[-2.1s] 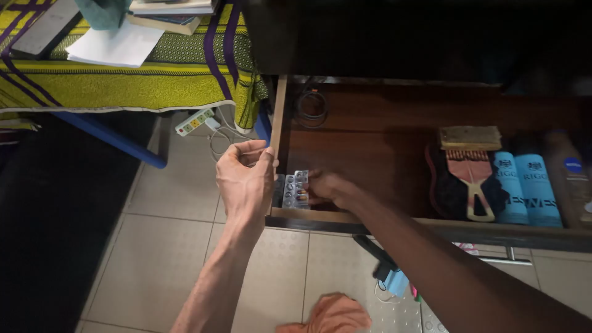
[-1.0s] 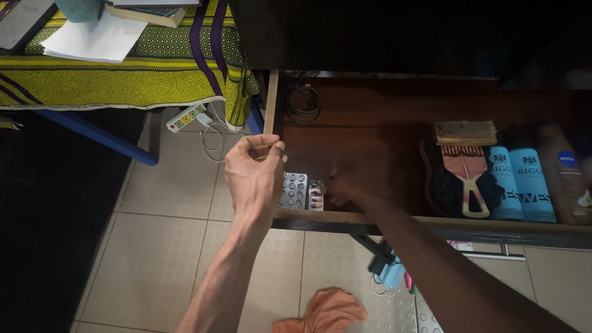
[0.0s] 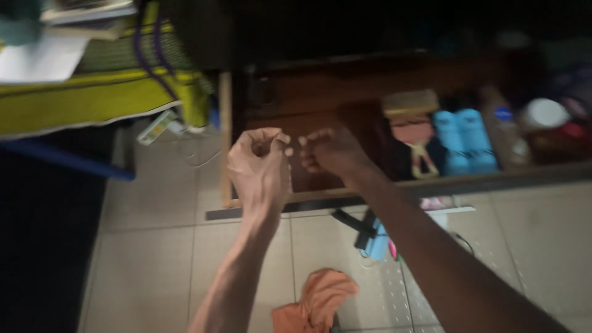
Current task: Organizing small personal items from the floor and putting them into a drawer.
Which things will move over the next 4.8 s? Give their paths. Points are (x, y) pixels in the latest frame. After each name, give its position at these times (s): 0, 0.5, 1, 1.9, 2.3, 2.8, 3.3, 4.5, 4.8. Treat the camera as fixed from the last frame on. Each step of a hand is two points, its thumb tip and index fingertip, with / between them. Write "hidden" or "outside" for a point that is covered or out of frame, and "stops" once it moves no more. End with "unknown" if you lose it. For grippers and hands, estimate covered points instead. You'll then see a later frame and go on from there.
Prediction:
small capsule blister pack: (301, 181) (318, 176) stops
white and pink Veet box: (437, 203) (437, 203) (437, 203) (437, 203) (437, 203) (447, 193) (538, 259) outside (584, 136)
flat pink package: hidden (583, 292) (509, 268) (463, 254) (466, 247) (504, 245) (563, 245) outside outside
left hand: (279, 136)/(279, 138) (489, 180)/(492, 198) (587, 266)/(582, 279) (458, 244)/(442, 240) (439, 234)/(427, 219) (457, 208)/(428, 199) (513, 262)/(496, 253) (590, 150)/(555, 136) (533, 131)/(514, 130)
right hand: (305, 146)/(305, 145) (509, 188)/(474, 202) (568, 276)/(549, 276) (463, 269)/(473, 253) (465, 261)/(473, 262) (502, 253)/(499, 252) (566, 267)/(551, 269) outside outside

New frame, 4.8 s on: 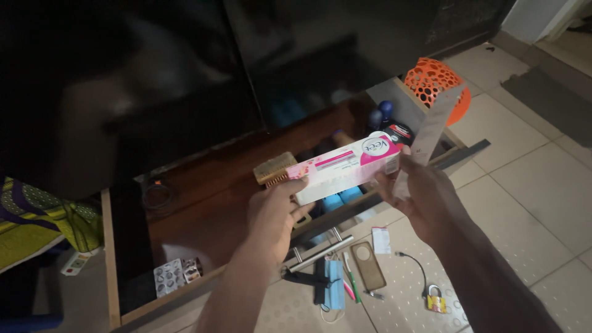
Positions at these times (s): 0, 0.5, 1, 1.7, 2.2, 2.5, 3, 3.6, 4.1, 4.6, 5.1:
white and pink Veet box: (344, 167) (344, 128) (330, 111) (343, 103) stops
flat pink package: (427, 139) (395, 109) (418, 105) (421, 112) (393, 117) (362, 134) (335, 134) (276, 136) (274, 131) (277, 128) (287, 126)
left hand: (300, 179)/(303, 178) (322, 135)/(318, 137) (304, 114)/(300, 122) (320, 108)/(308, 111) (332, 123)/(331, 118) (361, 145)/(365, 152) (311, 153)/(315, 155) (245, 148)/(244, 149) (245, 132)/(246, 128) (245, 130)/(243, 128) (260, 146)/(265, 148)
right hand: (402, 157)/(390, 159) (378, 126)/(366, 128) (395, 121)/(386, 119) (397, 131)/(389, 125) (375, 123)/(367, 150) (352, 160)/(350, 162) (328, 150)/(323, 149) (294, 126)/(288, 129) (283, 134)/(277, 124) (286, 135)/(279, 120) (316, 107)/(298, 123)

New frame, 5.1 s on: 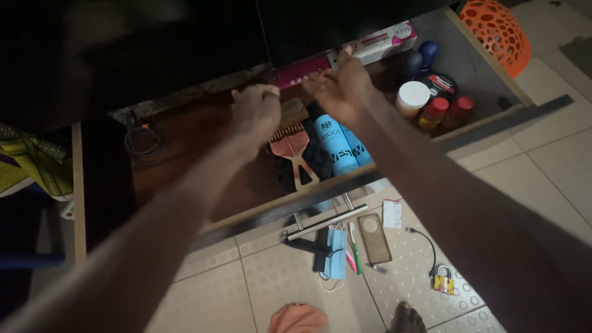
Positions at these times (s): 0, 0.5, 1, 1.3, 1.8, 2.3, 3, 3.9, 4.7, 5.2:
small white packet with pink edge: (392, 214) (392, 214) (392, 214) (392, 214) (392, 214) (392, 214) (376, 205) (386, 254) (414, 240) (414, 240)
black face masks: (314, 248) (314, 248) (314, 248) (314, 248) (314, 248) (314, 248) (314, 248) (314, 248) (306, 238) (308, 255)
left hand: (272, 94)/(278, 98) (378, 126)/(343, 118) (450, 204)/(426, 186) (427, 248)/(412, 239) (427, 295)/(402, 288) (402, 287)/(385, 281) (382, 252)/(371, 250) (369, 249)/(378, 263) (315, 238)/(304, 246) (310, 270)/(308, 278)
right hand: (348, 50)/(321, 71) (362, 121)/(326, 126) (423, 204)/(389, 215) (448, 254)/(412, 251) (415, 272)/(413, 282) (390, 276)/(396, 273) (368, 219)/(372, 216) (400, 262)/(394, 258) (326, 269)/(338, 262) (321, 264)/(327, 276)

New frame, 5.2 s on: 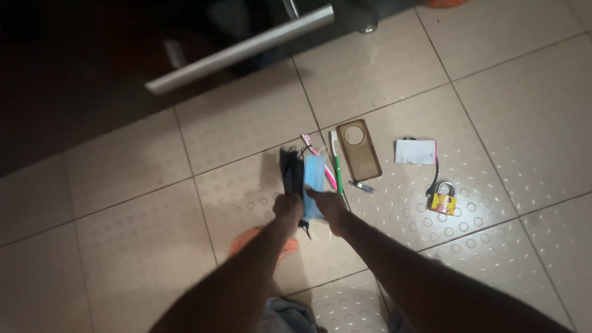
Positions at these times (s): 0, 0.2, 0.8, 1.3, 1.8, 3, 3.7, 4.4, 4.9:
black face masks: (292, 178) (290, 197) (303, 233) (246, 231) hidden hidden hidden hidden hidden
blue surgical face masks: (314, 185) (322, 212) (376, 273) outside hidden hidden outside outside outside
left hand: (296, 194)/(294, 203) (287, 213)/(295, 218) (309, 251)/(332, 260) (277, 302)/(285, 275) outside/(70, 323) outside outside outside outside
right hand: (308, 188)/(316, 201) (323, 204)/(320, 204) (368, 245)/(354, 244) (277, 302)/(270, 282) unknown

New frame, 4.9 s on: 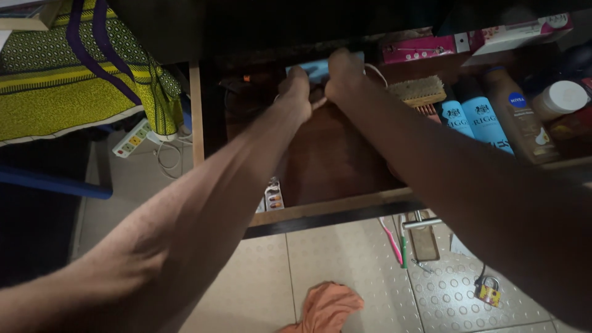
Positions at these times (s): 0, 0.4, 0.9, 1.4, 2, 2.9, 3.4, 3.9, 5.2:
black face masks: hidden hidden hidden hidden (319, 88) (333, 86) (340, 77) stops
blue surgical face masks: (323, 69) (327, 72) (322, 80) (334, 69) (329, 64) (342, 64) stops
yellow padlock: (488, 292) (488, 292) (488, 292) (488, 292) (488, 292) (488, 292) (488, 292) hidden (469, 277)
left hand: (298, 69)/(311, 75) (285, 65)/(306, 84) (293, 63)/(310, 82) (298, 70)/(300, 78) (306, 71)/(306, 82) (312, 82)/(316, 90) (339, 100)/(341, 130) (515, 139)/(492, 155) (489, 291)/(471, 290)
right hand: (330, 65)/(330, 68) (346, 69)/(331, 75) (334, 89)/(335, 78) (314, 102)/(346, 70) (326, 82)/(348, 84) (344, 69)/(336, 72) (346, 84)/(342, 70) (493, 122)/(470, 101) (480, 286)/(489, 280)

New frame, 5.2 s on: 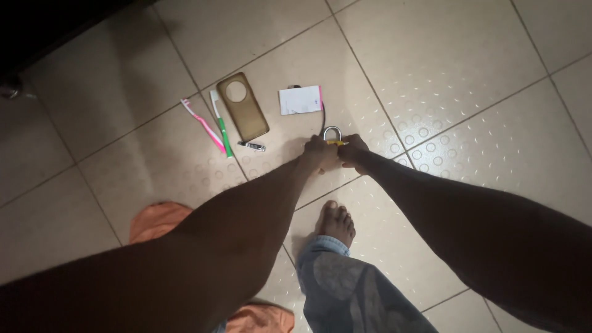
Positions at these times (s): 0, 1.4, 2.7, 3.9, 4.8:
yellow padlock: (333, 142) hidden outside outside outside

